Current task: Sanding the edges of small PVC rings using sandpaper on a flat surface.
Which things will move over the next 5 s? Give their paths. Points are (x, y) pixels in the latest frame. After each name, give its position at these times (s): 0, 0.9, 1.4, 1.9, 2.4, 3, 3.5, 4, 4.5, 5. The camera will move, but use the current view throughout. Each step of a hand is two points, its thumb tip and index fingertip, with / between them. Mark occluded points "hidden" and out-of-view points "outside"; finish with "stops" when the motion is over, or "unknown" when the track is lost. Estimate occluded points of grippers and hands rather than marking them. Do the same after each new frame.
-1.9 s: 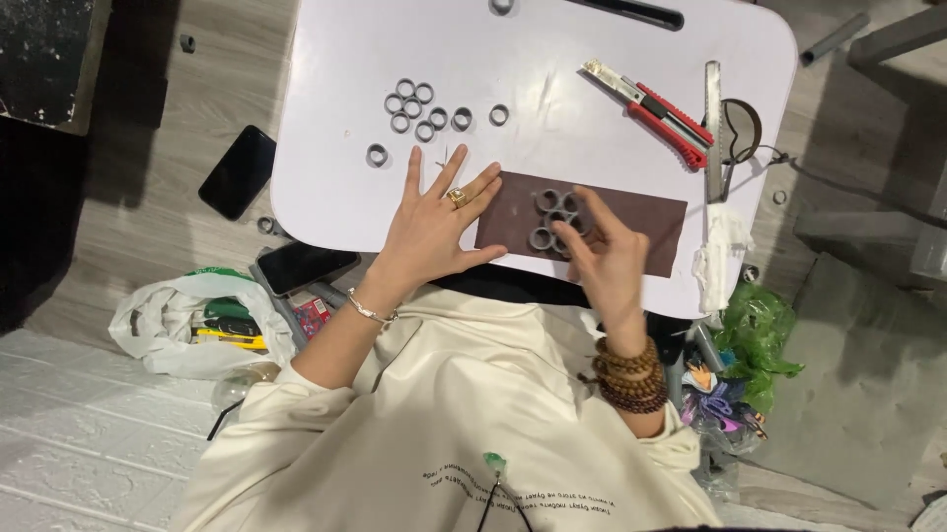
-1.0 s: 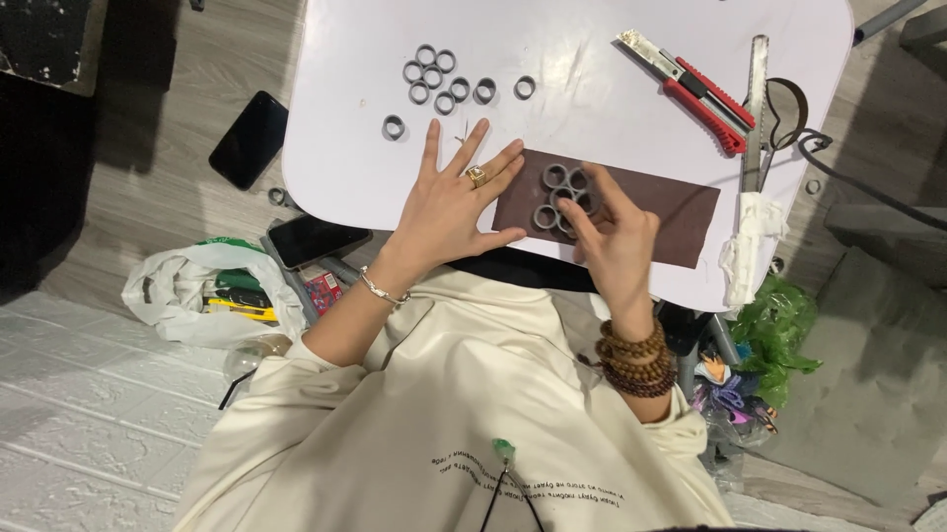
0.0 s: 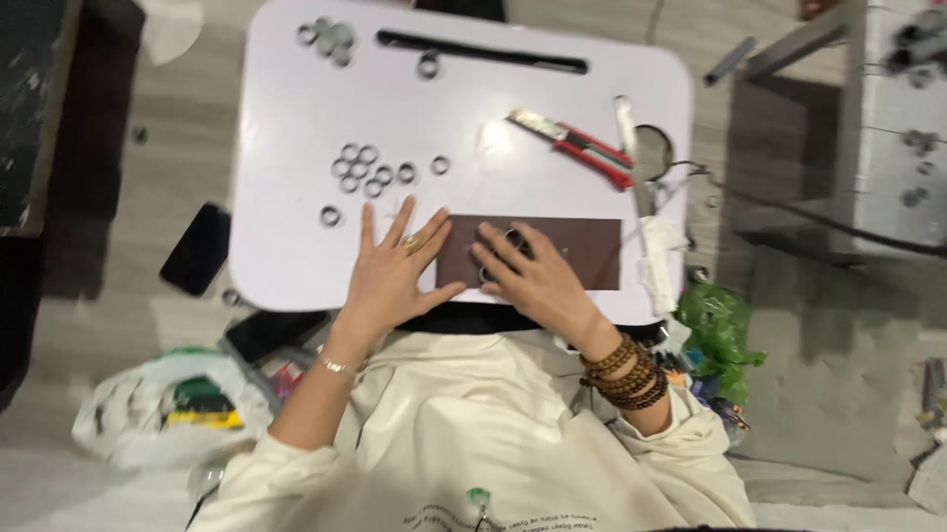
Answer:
flower-shaped cluster of gray PVC rings: (502, 256) (496, 246) (500, 249) (498, 249) (499, 251) (490, 248) (495, 250) (500, 249) (485, 248) (485, 245)
right hand: (478, 283)/(471, 244) (473, 274)/(461, 235) (481, 281)/(476, 240) (484, 277)/(471, 241) (492, 270)/(471, 252) (481, 268)/(461, 252) (489, 269)/(469, 253) (491, 270)/(468, 254) (474, 271)/(452, 256) (477, 266)/(449, 248)

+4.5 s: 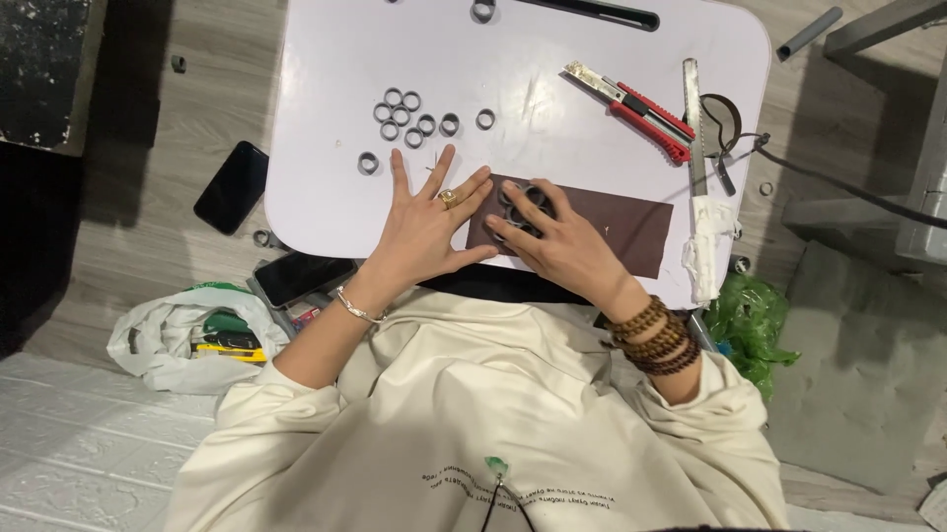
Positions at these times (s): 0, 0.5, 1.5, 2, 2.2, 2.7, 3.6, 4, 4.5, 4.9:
right hand: (508, 238)/(487, 220) (512, 233)/(485, 211) (518, 246)/(511, 211) (510, 245)/(507, 202) (512, 244)/(505, 204) (512, 224)/(519, 207) (509, 230)/(516, 211) (513, 231)/(514, 211) (505, 222)/(509, 211) (503, 227)/(504, 211)

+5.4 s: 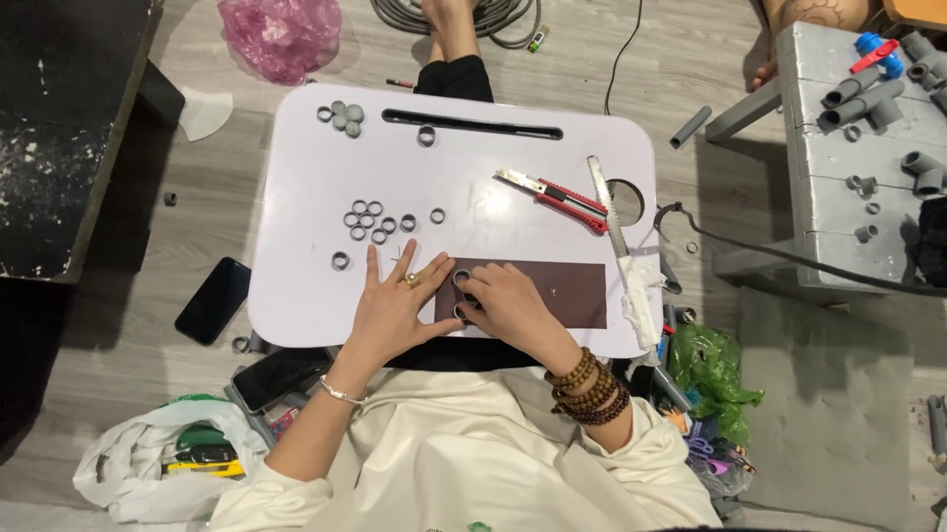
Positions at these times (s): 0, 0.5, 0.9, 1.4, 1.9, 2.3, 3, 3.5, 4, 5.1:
right hand: (462, 304)/(463, 290) (458, 295)/(462, 281) (460, 299)/(465, 285) (478, 313)/(474, 295) (465, 306)/(463, 286) (465, 308)/(460, 291) (463, 296)/(458, 282) (480, 311)/(470, 297) (472, 311)/(458, 297) (470, 319)/(455, 296)

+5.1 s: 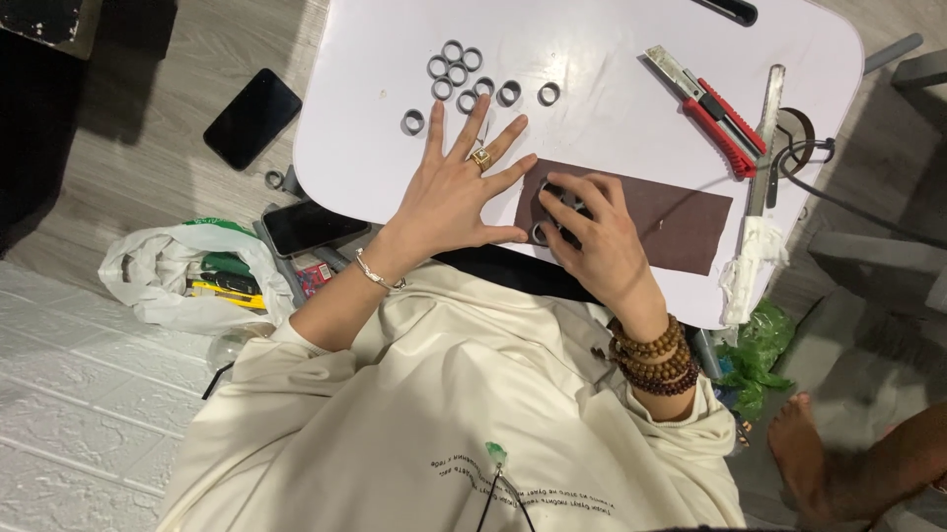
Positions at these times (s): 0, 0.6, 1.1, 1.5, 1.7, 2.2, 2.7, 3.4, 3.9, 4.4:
flower-shaped cluster of gray PVC rings: (561, 214) (569, 207) (579, 184) (573, 191) (562, 205) (562, 219) (570, 204) (586, 206) stops
left hand: (527, 239)/(538, 153) (528, 238)/(534, 158) (526, 238)/(531, 159) (520, 237)/(527, 160) (519, 235)/(528, 155) (521, 238)/(524, 155) (522, 247)/(536, 167) (535, 223)/(553, 147) (536, 74)/outside (621, 282)/(691, 222)
right hand: (546, 229)/(540, 197) (555, 217)/(555, 189) (568, 186)/(583, 168) (561, 192)/(576, 172) (550, 211)/(560, 190) (548, 230)/(547, 210) (557, 209)/(565, 183) (595, 215)/(615, 179) (615, 390)/(586, 237) (575, 262)/(550, 226)

